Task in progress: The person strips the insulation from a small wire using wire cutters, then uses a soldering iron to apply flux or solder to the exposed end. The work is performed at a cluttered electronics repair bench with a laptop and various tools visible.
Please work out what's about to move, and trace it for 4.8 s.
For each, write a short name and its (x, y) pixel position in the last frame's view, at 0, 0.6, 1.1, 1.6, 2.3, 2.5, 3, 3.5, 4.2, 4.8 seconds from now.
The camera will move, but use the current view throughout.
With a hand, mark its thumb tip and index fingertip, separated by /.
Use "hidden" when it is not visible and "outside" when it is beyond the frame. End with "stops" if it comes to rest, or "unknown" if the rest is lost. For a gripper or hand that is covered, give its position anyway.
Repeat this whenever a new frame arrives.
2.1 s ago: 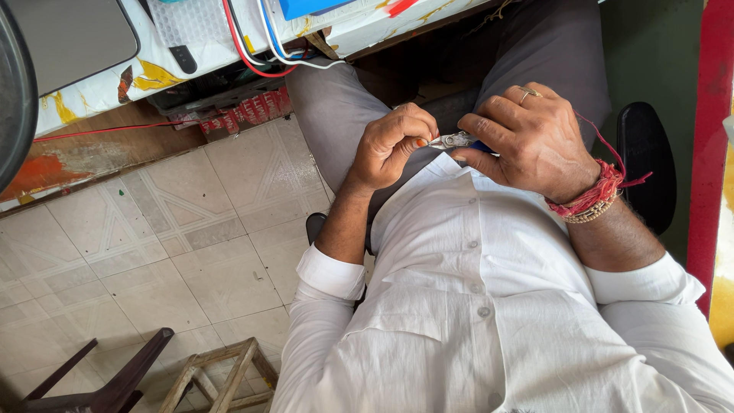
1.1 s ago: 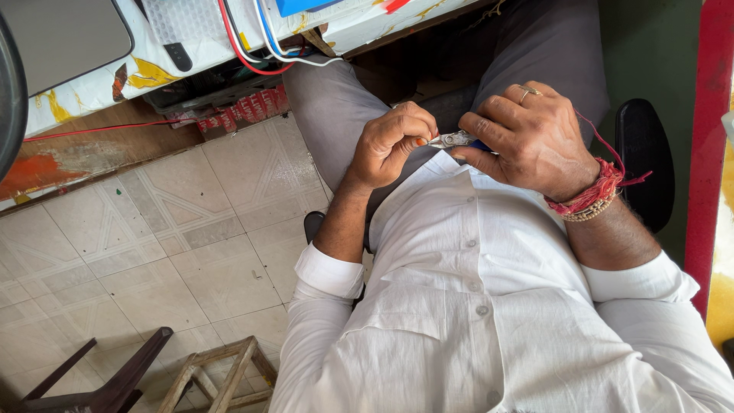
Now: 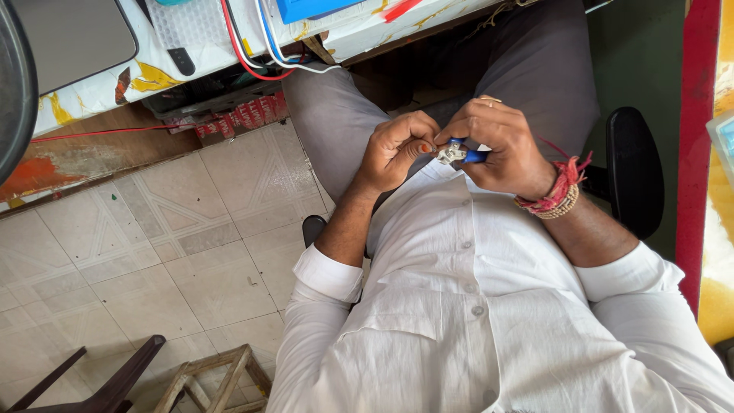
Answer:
blue-handled wire cutters: (462, 153) (458, 151) (454, 143) (455, 141) (452, 128) (442, 128) stops
small thin wire: (435, 147) (434, 137) (437, 129) (436, 128) (410, 116) stops
left hand: (432, 144)/(431, 143) (432, 133)/(434, 132) (434, 129)/(440, 123) (435, 129)/(440, 128) (400, 117)/(407, 112) (397, 119)/(401, 111) stops
right hand: (447, 152)/(443, 141) (433, 154)/(440, 133) (441, 141)/(446, 117) (440, 135)/(447, 120) (439, 138)/(453, 101) (426, 140)/(442, 102) (423, 139)/(440, 99) (425, 139)/(442, 99) stops

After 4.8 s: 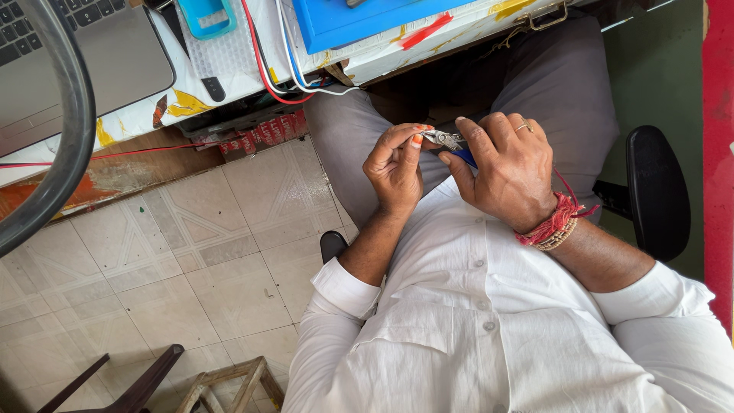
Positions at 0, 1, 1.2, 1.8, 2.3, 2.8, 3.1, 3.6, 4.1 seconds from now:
right hand: (443, 158)/(462, 119) (445, 156)/(462, 123) (445, 155)/(464, 126) (446, 155)/(466, 130) (446, 155)/(466, 130) (447, 156)/(467, 130) (448, 154)/(467, 131) (449, 154)/(467, 129) (451, 155)/(474, 128)

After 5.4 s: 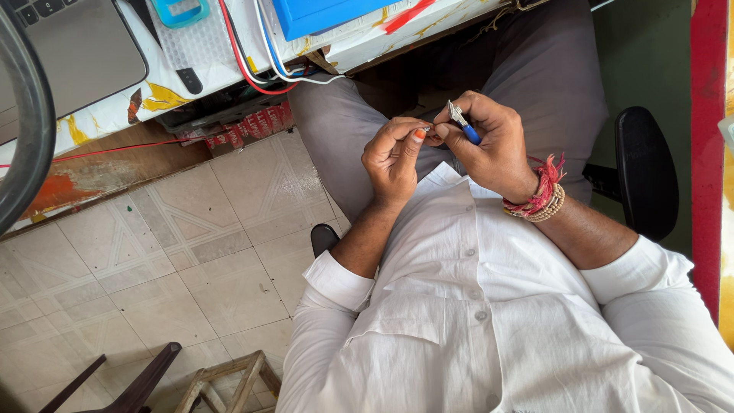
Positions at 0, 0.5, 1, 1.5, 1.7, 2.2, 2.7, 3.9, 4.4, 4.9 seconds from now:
blue-handled wire cutters: (467, 127) (466, 131) (465, 132) (461, 137) (462, 135) (463, 129) (461, 120) (439, 130) (443, 134) (438, 128)
small thin wire: (429, 128) (432, 130) (431, 131) (430, 131) (431, 130) (436, 126) (431, 121) (406, 119) (409, 122) (402, 116)
left hand: (419, 130)/(426, 127) (424, 132)/(431, 128) (424, 133)/(431, 130) (423, 131)/(429, 132) (423, 131)/(431, 134) (429, 132)/(430, 120) (424, 124)/(429, 119) (396, 117)/(399, 113) (398, 122)/(401, 116) (393, 117)/(396, 112)
right hand: (440, 126)/(441, 124) (439, 130)/(445, 127) (437, 132)/(445, 126) (435, 135)/(440, 129) (435, 133)/(439, 129) (440, 122)/(447, 122) (435, 123)/(445, 109) (432, 142)/(430, 108) (432, 144)/(435, 108) (431, 137)/(433, 98)

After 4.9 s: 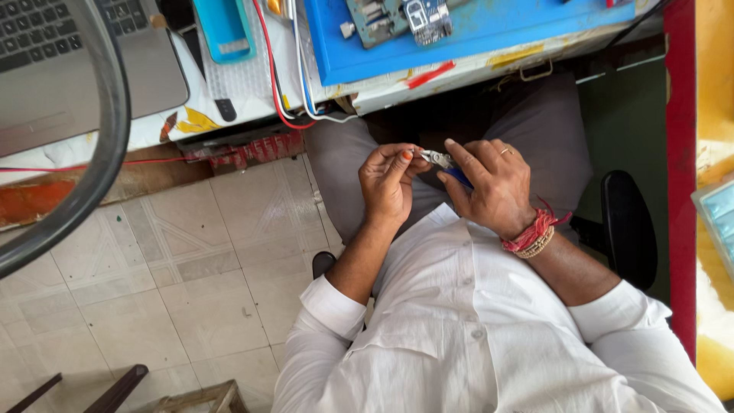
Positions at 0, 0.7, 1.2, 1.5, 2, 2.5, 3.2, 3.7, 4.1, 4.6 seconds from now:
blue-handled wire cutters: (451, 166) (451, 166) (451, 167) (452, 167) (451, 168) (452, 169) (476, 160) (609, 59) outside outside
left hand: (407, 151)/(410, 148) (412, 155)/(414, 150) (413, 156)/(415, 151) (414, 156)/(414, 151) (414, 156)/(415, 152) (414, 157)/(415, 153) (408, 152)/(411, 150) (419, 148)/(422, 150) (441, 149)/(442, 150) (447, 156)/(446, 157)
right hand: (443, 174)/(450, 140) (443, 174)/(452, 141) (444, 174)/(452, 143) (445, 174)/(453, 144) (445, 176)/(454, 143) (445, 176)/(454, 145) (464, 167)/(477, 131) (586, 64)/(624, 34) outside outside

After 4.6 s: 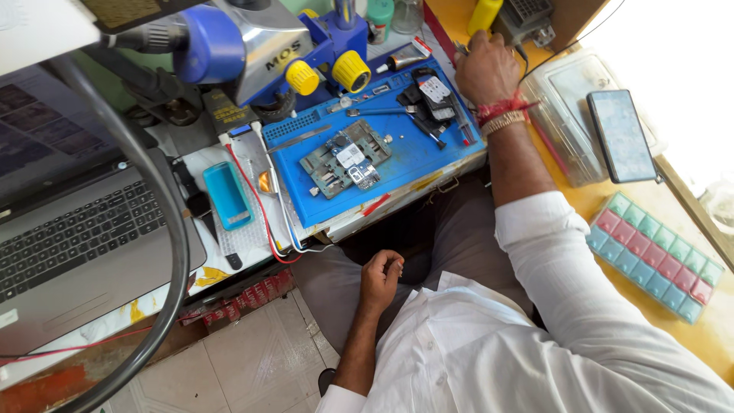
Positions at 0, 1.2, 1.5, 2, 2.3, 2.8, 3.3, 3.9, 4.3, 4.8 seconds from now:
blue-handled wire cutters: (466, 55) (480, 61) stops
flux syringe: (461, 118) (461, 103) (464, 114) (478, 105) (472, 94) (461, 109) stops
metal tweezers: (299, 138) (299, 138) (299, 138) (299, 138) (299, 138) (299, 138) (288, 141) (374, 155) (393, 133) (399, 134)
left hand: (400, 259)/(400, 260) (403, 262)/(403, 264) (406, 264)/(405, 264) (406, 263)/(404, 262) (407, 265)/(405, 263) (399, 261)/(399, 262) (384, 267)/(382, 268) (389, 271)/(387, 273) (390, 273)/(388, 273) (378, 250)/(380, 248)
right hand: (456, 57)/(477, 46) (451, 105)/(465, 87) (455, 130)/(471, 107) (474, 117)/(487, 106) (474, 107)/(485, 90) (388, 176)/(387, 166) (308, 147)/(305, 138) (369, 148)/(375, 147) (402, 143)/(409, 143) (384, 242)/(386, 233)

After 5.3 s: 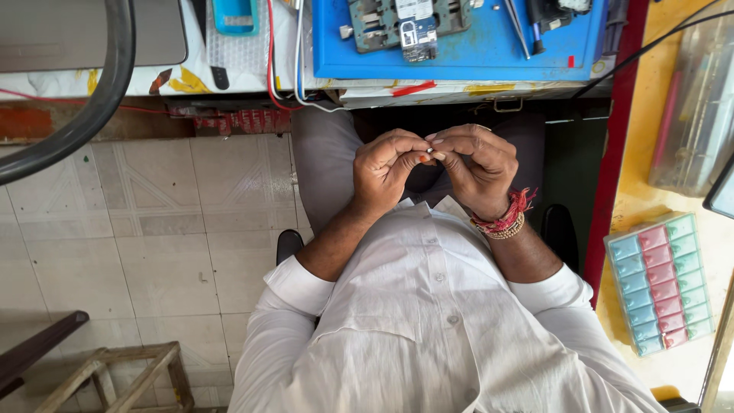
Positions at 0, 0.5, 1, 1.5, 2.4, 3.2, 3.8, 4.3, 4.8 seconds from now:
black smartphone: (724, 189) (724, 189) (724, 189) (724, 189) (733, 240) outside stops
clear plastic box lid: (697, 109) (697, 109) (697, 109) (697, 109) (697, 109) outside outside outside outside
left hand: (425, 151)/(428, 146) (423, 150)/(429, 148) (424, 153)/(429, 149) (404, 155)/(405, 154) (399, 149)/(401, 147) (401, 144)/(403, 142) (401, 140)/(403, 138) (402, 136)/(402, 137) (399, 135)/(397, 134)
right hand: (434, 146)/(439, 144) (442, 148)/(442, 146) (457, 161)/(459, 155) (684, 122)/outside (679, 258)/outside (636, 140)/(717, 112) outside outside outside

